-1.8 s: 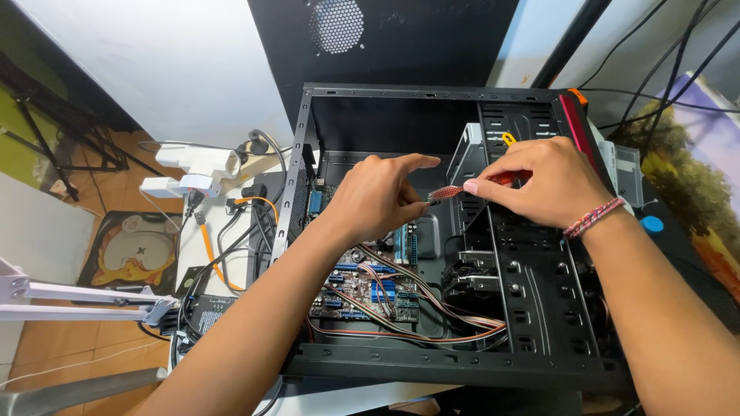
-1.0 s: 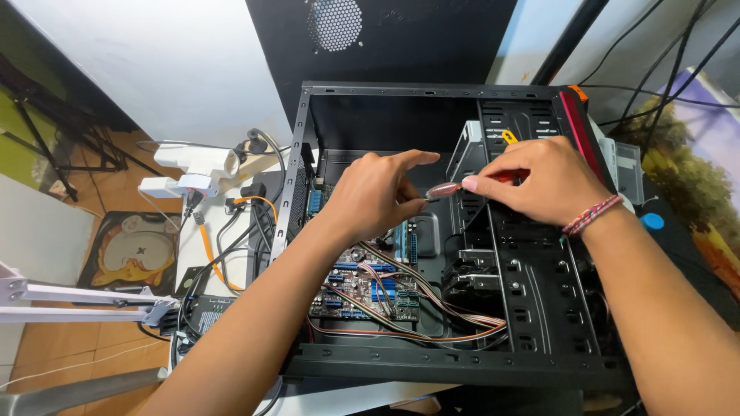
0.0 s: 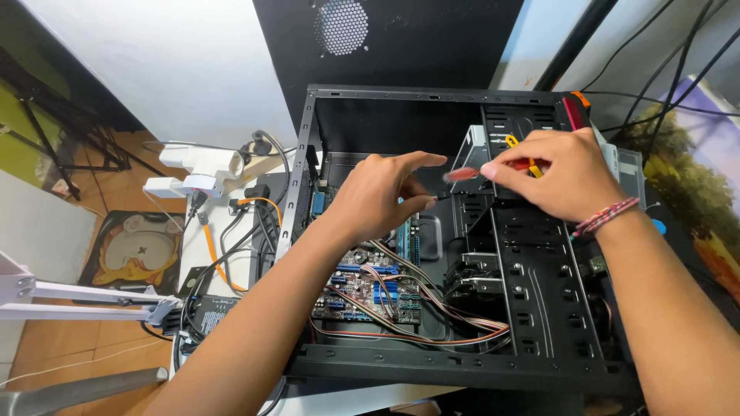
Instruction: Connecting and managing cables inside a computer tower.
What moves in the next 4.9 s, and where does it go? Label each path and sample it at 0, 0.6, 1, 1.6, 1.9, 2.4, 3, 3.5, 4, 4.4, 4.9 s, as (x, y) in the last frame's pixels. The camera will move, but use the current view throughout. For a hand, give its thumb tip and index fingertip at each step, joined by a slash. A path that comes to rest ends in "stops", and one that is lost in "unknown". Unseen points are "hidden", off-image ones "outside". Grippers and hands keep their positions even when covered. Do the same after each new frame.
multicolored cable with black connectors: (432, 198) (432, 172) (432, 169) (433, 179) (435, 178) (435, 181) (433, 178) (433, 180) (442, 174) (440, 184) (441, 191)
left hand: (428, 205)/(442, 160) (436, 181)/(428, 175) (438, 181)/(431, 172) (440, 191)/(429, 182) (442, 189)/(428, 182) (443, 193)/(432, 183) (442, 188)/(436, 177) (440, 190)/(437, 179) (442, 185)/(450, 172) (439, 195)/(449, 175) (434, 200)/(448, 179)
right hand: (487, 176)/(498, 168) (489, 160)/(492, 159) (485, 165)/(486, 168) (485, 172)/(485, 170) (486, 171)/(485, 168) (483, 176)/(482, 170) (486, 172)/(485, 166) (487, 175)/(485, 165) (492, 183)/(493, 165) (491, 189)/(494, 173) (486, 194)/(491, 177)

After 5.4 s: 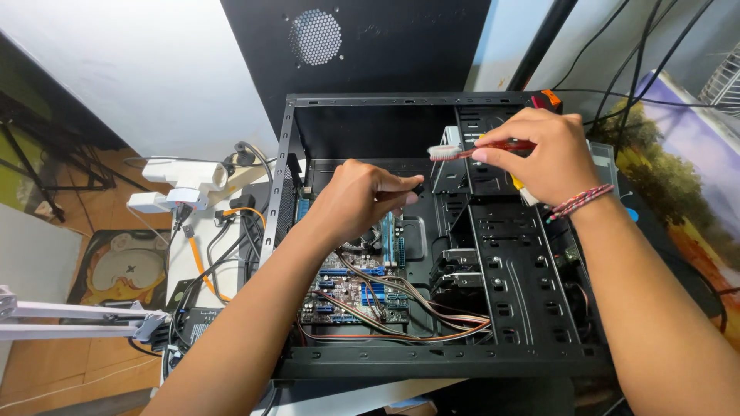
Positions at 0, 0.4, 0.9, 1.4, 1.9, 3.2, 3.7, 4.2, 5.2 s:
red toothbrush: (504, 146) (489, 152) (481, 167) (485, 151) (489, 141) (514, 259) stops
small yellow paintbrush: (513, 178) (513, 178) (513, 178) (513, 178) (513, 178) (513, 178) (504, 157) (430, 133) (447, 141)
multicolored cable with black connectors: (415, 188) (410, 181) (400, 179) (405, 174) (404, 171) (409, 188) stops
left hand: (412, 200)/(421, 179) (408, 190)/(413, 175) (403, 190)/(409, 160) (403, 185)/(411, 154) (391, 181)/(409, 151) (401, 198)/(420, 170) (406, 198)/(420, 176) (413, 201)/(414, 186) (411, 197)/(414, 182)
right hand: (478, 158)/(482, 142) (471, 156)/(462, 148) (457, 174)/(454, 168) (469, 155)/(466, 149) (480, 147)/(471, 137) (477, 187)/(502, 184) (500, 167)/(513, 160) (448, 155)/(454, 148) (451, 155)/(445, 151)

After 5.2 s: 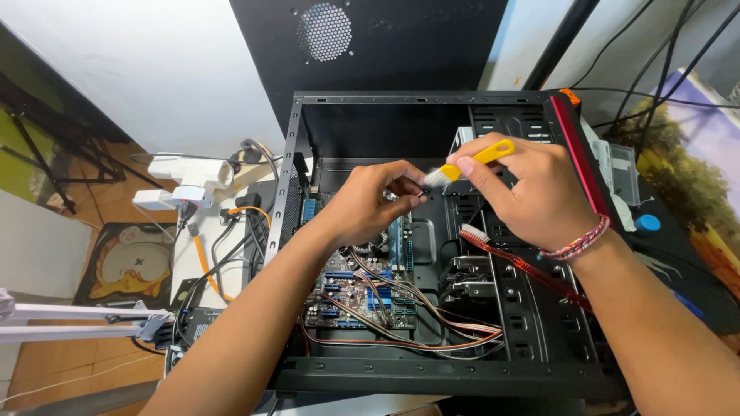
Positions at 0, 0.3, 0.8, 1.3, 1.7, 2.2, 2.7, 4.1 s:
small yellow paintbrush: (469, 163) (477, 159) (476, 162) (469, 162) (492, 140) (470, 159) (462, 163) (479, 152)
multicolored cable with black connectors: (421, 190) (420, 187) (422, 187) (420, 186) (422, 181) (407, 169) (407, 171) (420, 172)
left hand: (420, 201)/(424, 186) (418, 197)/(422, 186) (420, 196)/(424, 176) (422, 197)/(425, 170) (416, 188)/(424, 174) (408, 168)/(420, 166) (407, 170)/(416, 173) (414, 172)/(413, 167)
right hand: (463, 160)/(457, 155) (468, 156)/(463, 157) (468, 157)/(463, 159) (463, 162)/(456, 161) (483, 140)/(475, 133) (470, 163)/(459, 151) (463, 163)/(453, 151) (491, 139)/(472, 145)

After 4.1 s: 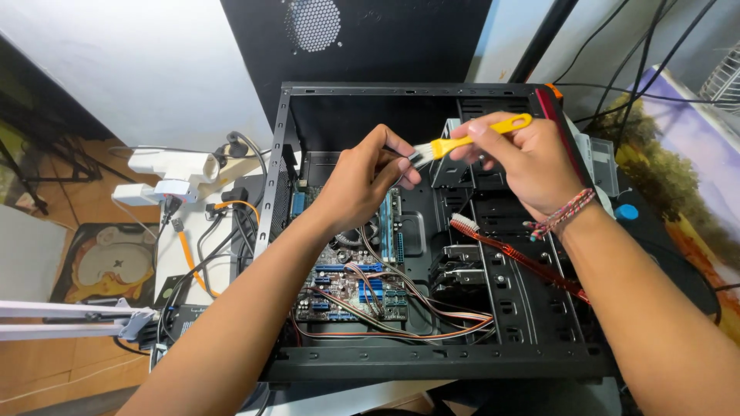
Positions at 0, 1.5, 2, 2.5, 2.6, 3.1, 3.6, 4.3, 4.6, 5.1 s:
small yellow paintbrush: (469, 138) (473, 132) (477, 128) (478, 129) (478, 131) (519, 128) (499, 142) (482, 157) stops
multicolored cable with black connectors: (412, 159) (411, 161) (409, 158) (410, 160) (408, 163) (405, 154) (406, 163) (416, 169) (414, 177) (421, 171)
left hand: (406, 159)/(405, 155) (404, 162)/(403, 157) (403, 162)/(402, 157) (405, 163)/(403, 157) (404, 163)/(403, 158) (402, 164)/(414, 147) (403, 175)/(415, 157) (413, 182)/(420, 154) (411, 186)/(418, 135) (399, 191)/(403, 178)
right hand: (480, 126)/(461, 133) (485, 119)/(468, 130) (484, 121)/(467, 132) (479, 121)/(462, 133) (475, 125)/(459, 135) (494, 109)/(498, 145) (492, 146)/(480, 129) (448, 163)/(452, 141) (419, 189)/(415, 170) (429, 178)/(422, 153)

